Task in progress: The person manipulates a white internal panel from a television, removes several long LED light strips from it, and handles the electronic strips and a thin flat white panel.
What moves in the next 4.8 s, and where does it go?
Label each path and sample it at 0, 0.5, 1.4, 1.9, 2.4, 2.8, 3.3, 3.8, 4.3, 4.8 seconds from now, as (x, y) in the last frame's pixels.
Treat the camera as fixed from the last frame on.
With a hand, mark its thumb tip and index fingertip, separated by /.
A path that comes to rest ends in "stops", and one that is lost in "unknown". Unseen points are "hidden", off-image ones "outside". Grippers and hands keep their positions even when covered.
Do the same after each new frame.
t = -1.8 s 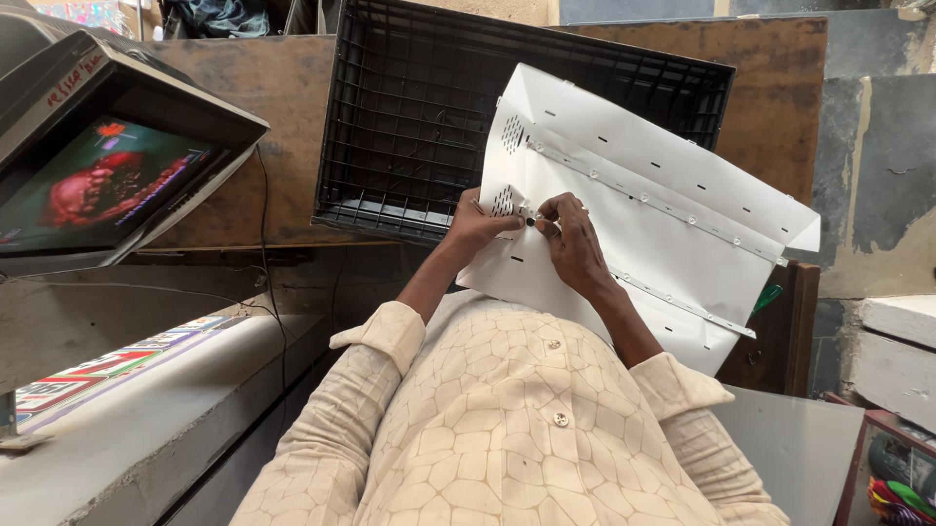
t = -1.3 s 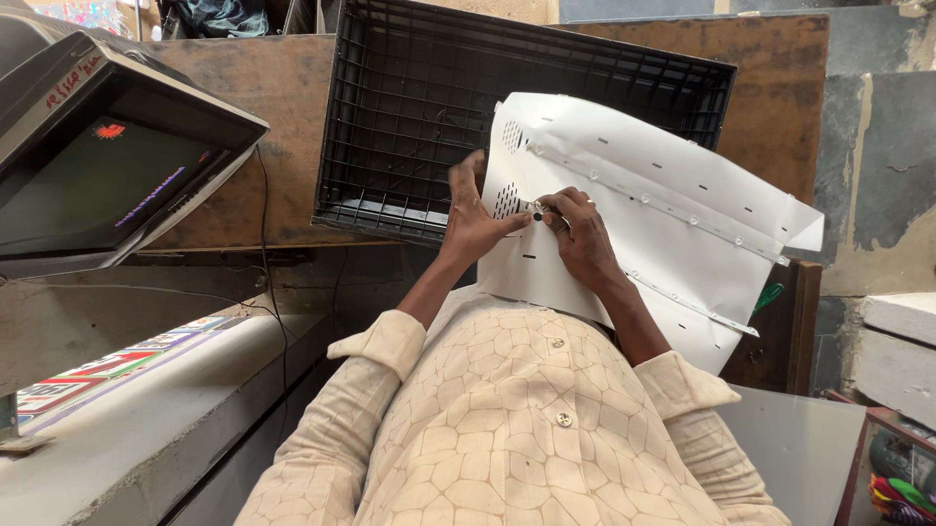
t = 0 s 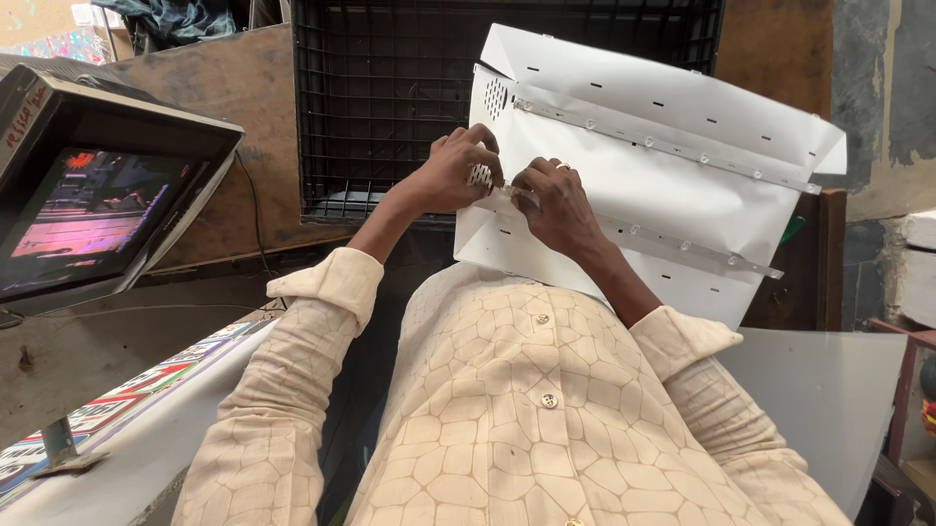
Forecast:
long LED light strip: (665, 148) (657, 153) (673, 152) (677, 152) (680, 148) (680, 149) (680, 152) (678, 151) (682, 145) (689, 155)
left hand: (484, 194)/(495, 189) (504, 111)/(479, 93) (511, 126)/(508, 92) (520, 134)/(519, 130) (517, 132)/(518, 131) (515, 136)/(519, 133) (516, 137)/(517, 137) (520, 158)/(528, 141) (500, 141)/(500, 139) (526, 157)/(517, 72)
right hand: (516, 203)/(519, 195) (503, 213)/(503, 209) (529, 124)/(529, 119) (532, 132)/(531, 125) (533, 135)/(528, 130) (531, 137)/(528, 134) (531, 140)/(530, 138) (522, 152)/(532, 146) (538, 131)/(542, 128) (538, 154)/(541, 151)

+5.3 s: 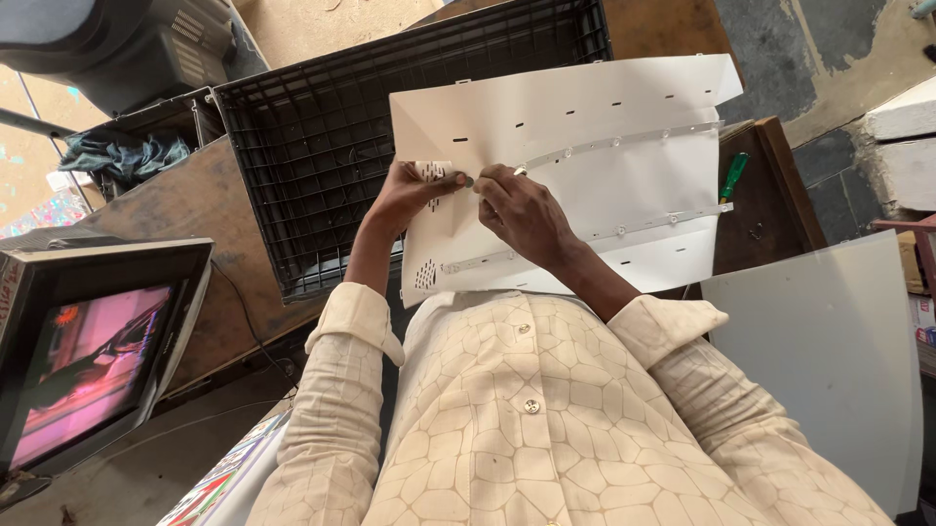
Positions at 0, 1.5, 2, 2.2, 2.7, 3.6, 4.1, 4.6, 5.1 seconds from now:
white perforated reflector sheet: (573, 178) (570, 212) (588, 221) (583, 212) (606, 211) (593, 200) (600, 203) (610, 215) (579, 206)
long LED light strip: (597, 145) (607, 182) (615, 198) (614, 167) (612, 169) (591, 169) (604, 180) (578, 210) (584, 192)
left hand: (465, 182)/(460, 171) (446, 228)/(439, 208) (458, 230)/(452, 216) (462, 227)/(456, 210) (506, 234)/(521, 123) (470, 200)/(476, 176) (488, 209)/(505, 138) (584, 190)/(588, 143) (507, 243)/(513, 263)
right hand: (485, 199)/(483, 188) (484, 223)/(479, 234) (494, 242)/(493, 249) (499, 242)/(498, 252) (505, 241)/(504, 250) (523, 273)/(520, 278) (545, 284)/(545, 287) (512, 278)/(509, 279) (518, 276)/(511, 276)

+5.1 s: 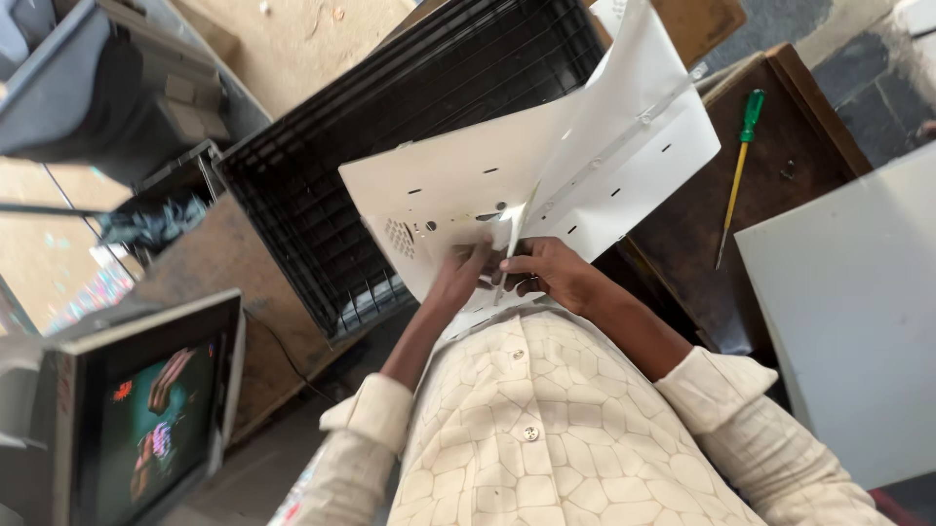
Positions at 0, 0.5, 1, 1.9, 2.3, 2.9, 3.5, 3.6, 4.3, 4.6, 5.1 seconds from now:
white perforated reflector sheet: (548, 178) (524, 180) (518, 175) (534, 177) (528, 174) (530, 177) (541, 174) (543, 169) (560, 159) (567, 151) (561, 159)
long LED light strip: (548, 164) (533, 154) (524, 153) (559, 164) (554, 159) (553, 158) (555, 144) (553, 144) (563, 109) (549, 114) (541, 134)
left hand: (488, 233)/(501, 250) (508, 229)/(508, 234) (509, 222)/(507, 241) (513, 225)/(517, 243) (516, 240)/(514, 246) (523, 245)/(516, 246) (516, 245)/(491, 231) (512, 242)/(487, 210) (527, 211)/(501, 128) (517, 221)/(513, 168) (520, 195)/(517, 187)
right hand: (503, 264)/(499, 265) (499, 268)/(501, 276) (498, 270)/(500, 276) (522, 222)/(518, 234) (519, 217)/(517, 228) (507, 220)/(506, 229) (521, 208)/(526, 220) (518, 210)/(521, 220) (536, 199)/(538, 211) (522, 199)/(527, 216) (520, 208)/(530, 215)

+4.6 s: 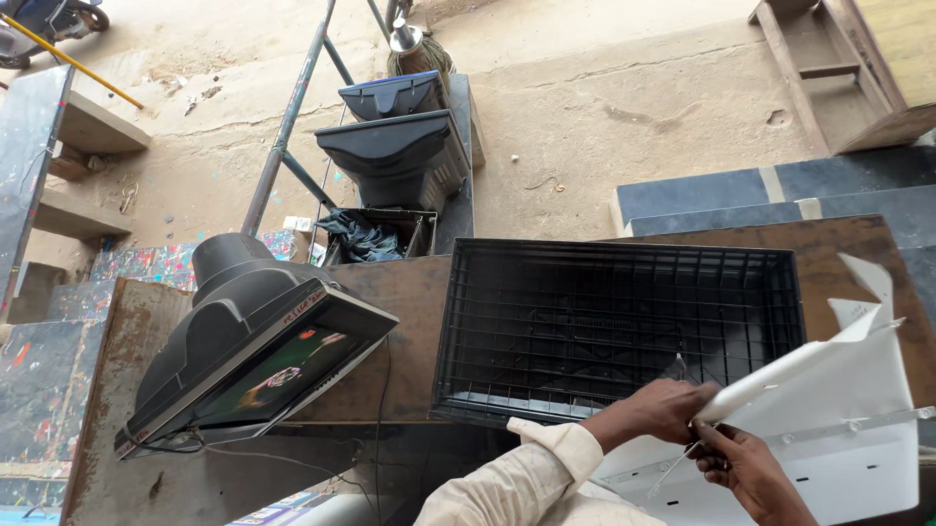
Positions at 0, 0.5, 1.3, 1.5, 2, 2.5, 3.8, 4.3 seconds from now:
white perforated reflector sheet: (782, 424) (782, 427) (783, 428) (799, 432) (810, 439) (788, 435) (784, 421) (801, 434)
long LED light strip: (782, 383) (779, 394) (775, 402) (784, 411) (799, 414) (796, 408) (779, 442) (806, 442)
left hand: (692, 440)/(718, 396) (715, 422)/(715, 414) (716, 424)/(713, 417) (718, 432)/(743, 401) (744, 431)/(770, 388) (738, 422)/(738, 423) (764, 411)/(757, 415) (805, 432)/(806, 420)
right hand: (705, 425)/(695, 441) (715, 434)/(718, 446) (725, 446)/(724, 457) (727, 444)/(721, 452) (732, 439)/(722, 438) (738, 431)/(733, 450) (772, 450)/(768, 454) (778, 443)/(769, 454)

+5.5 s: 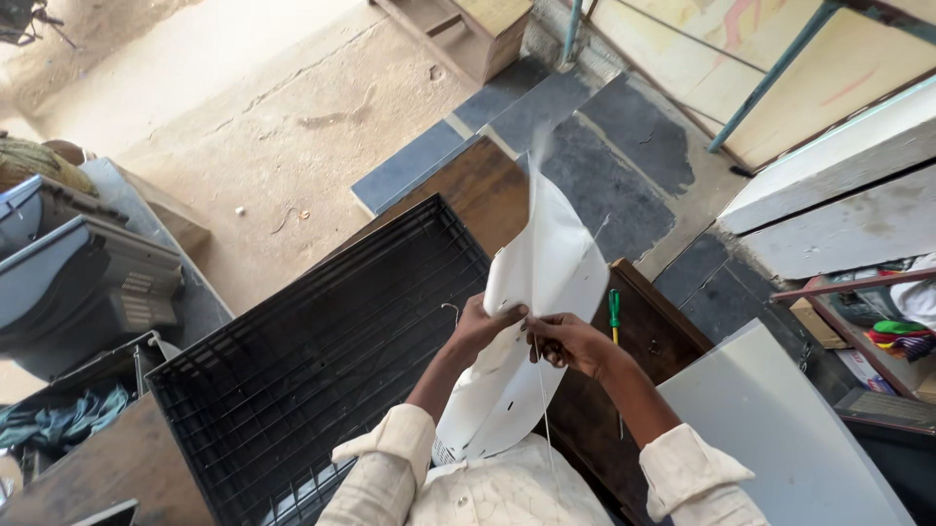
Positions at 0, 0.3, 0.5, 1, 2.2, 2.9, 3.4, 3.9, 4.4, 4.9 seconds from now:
white perforated reflector sheet: (526, 300) (530, 308) (531, 307) (527, 310) (521, 322) (510, 318) (539, 316) (535, 316) (522, 319) (518, 327)
long LED light strip: (531, 310) (535, 326) (533, 328) (537, 332) (541, 331) (565, 352) (563, 353) (490, 337) (481, 335) (476, 353)
left hand: (526, 315)/(521, 303) (525, 313)/(521, 309) (523, 314)/(520, 312) (520, 313)/(516, 310) (519, 299)/(511, 265) (510, 294)/(511, 274) (542, 281)/(508, 227) (508, 322)/(495, 313) (503, 318)/(497, 320) (493, 344)/(472, 331)
right hand: (531, 317)/(533, 341) (534, 326)/(540, 343) (535, 328)/(540, 344) (540, 333)/(545, 352) (536, 348)/(543, 368) (568, 358)/(576, 378) (555, 346)/(566, 371) (490, 339)/(491, 362) (503, 325)/(523, 308) (504, 334)/(508, 329)

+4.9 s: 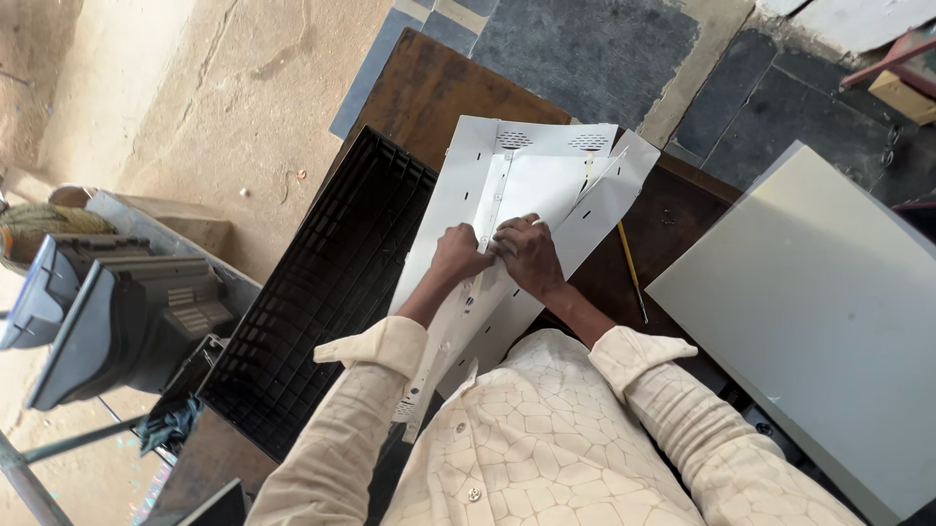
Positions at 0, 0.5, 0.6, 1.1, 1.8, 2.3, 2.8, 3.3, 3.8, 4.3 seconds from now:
white perforated reflector sheet: (512, 234) (513, 237) (513, 235) (509, 243) (500, 244) (493, 249) (492, 229) (462, 187) (440, 174) (417, 168)
long LED light strip: (477, 275) (470, 277) (470, 275) (482, 279) (498, 266) (512, 247) (513, 218) (483, 223) (470, 216) (485, 208)
left hand: (494, 258)/(471, 252) (486, 255)/(472, 254) (486, 254)/(472, 253) (482, 244)/(493, 248) (489, 222)/(477, 214) (485, 214)/(480, 210) (463, 187)/(400, 150) (443, 170)/(455, 176) (430, 151)/(453, 176) (460, 196)/(454, 190)
right hand: (496, 247)/(498, 241) (493, 244)/(500, 244) (493, 242)/(499, 244) (490, 231)/(502, 245) (490, 228)/(507, 239) (497, 224)/(502, 230) (504, 212)/(514, 218) (471, 205)/(476, 210) (452, 203)/(465, 208) (470, 196)/(474, 210)

